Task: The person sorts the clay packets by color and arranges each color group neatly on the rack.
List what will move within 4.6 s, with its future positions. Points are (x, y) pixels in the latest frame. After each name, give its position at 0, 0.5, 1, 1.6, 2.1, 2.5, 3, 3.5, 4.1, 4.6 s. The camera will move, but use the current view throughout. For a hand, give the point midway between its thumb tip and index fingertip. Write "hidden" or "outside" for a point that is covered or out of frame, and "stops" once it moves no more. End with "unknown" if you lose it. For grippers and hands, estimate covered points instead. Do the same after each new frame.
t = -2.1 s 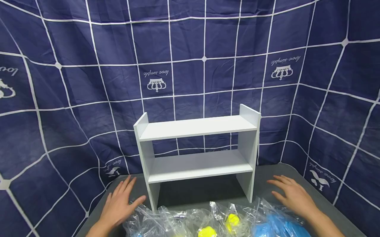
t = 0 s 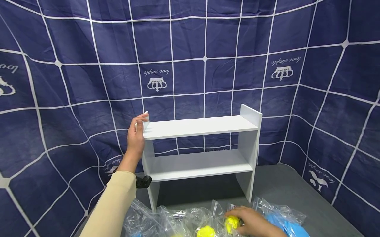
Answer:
yellow clay packet: (232, 224) (235, 209) (240, 181) (233, 109) (232, 115) stops
right hand: (228, 228) (232, 213) (239, 182) (235, 108) (233, 112) (235, 109) (233, 118) (213, 163) (204, 224) (200, 236)

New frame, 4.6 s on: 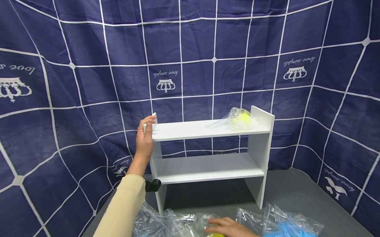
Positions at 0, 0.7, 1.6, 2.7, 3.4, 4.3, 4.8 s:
yellow clay packet: (215, 234) outside (223, 218) (217, 119) (221, 121) stops
right hand: outside outside (217, 221) (214, 118) (217, 118) (212, 142) (186, 210)

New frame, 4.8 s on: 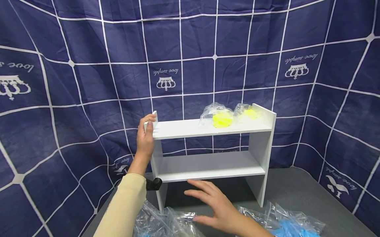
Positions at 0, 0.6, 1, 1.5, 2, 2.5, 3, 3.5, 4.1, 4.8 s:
yellow clay packet: (187, 234) (187, 234) (190, 234) (193, 234) (195, 234) (191, 226) (193, 187) (193, 133) (191, 121) (190, 124)
right hand: (186, 209) outside outside outside outside (192, 226) (198, 183) (194, 130) (192, 118) (189, 119)

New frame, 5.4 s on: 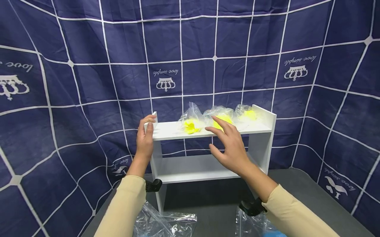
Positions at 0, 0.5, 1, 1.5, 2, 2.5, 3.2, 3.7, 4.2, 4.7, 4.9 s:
blue clay packet: (272, 234) (272, 234) (272, 234) (272, 234) outside outside (255, 211) (241, 170) (240, 164) stops
right hand: (207, 137) (231, 177) (257, 224) outside outside outside (252, 211) (238, 169) (239, 157) stops

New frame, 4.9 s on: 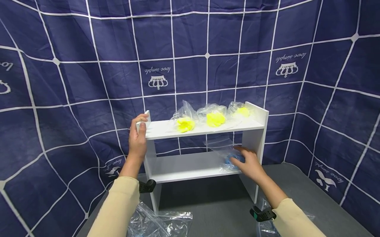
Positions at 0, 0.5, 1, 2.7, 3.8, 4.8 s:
blue clay packet: (305, 230) (305, 230) (305, 230) (305, 230) (292, 204) (240, 171)
right hand: (232, 154) (243, 158) (258, 173) (301, 233) (285, 204) (235, 172)

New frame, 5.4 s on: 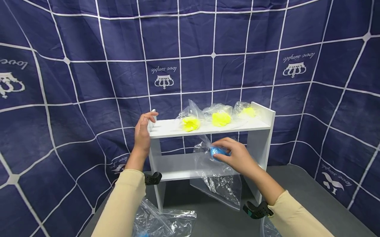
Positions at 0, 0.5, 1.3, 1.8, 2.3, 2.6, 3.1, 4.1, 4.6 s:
blue clay packet: (218, 152) (209, 147) (209, 160) (212, 161) stops
right hand: (211, 152) (203, 148) (202, 158) (209, 155) (225, 165) (237, 173) (259, 190) (285, 229) unknown

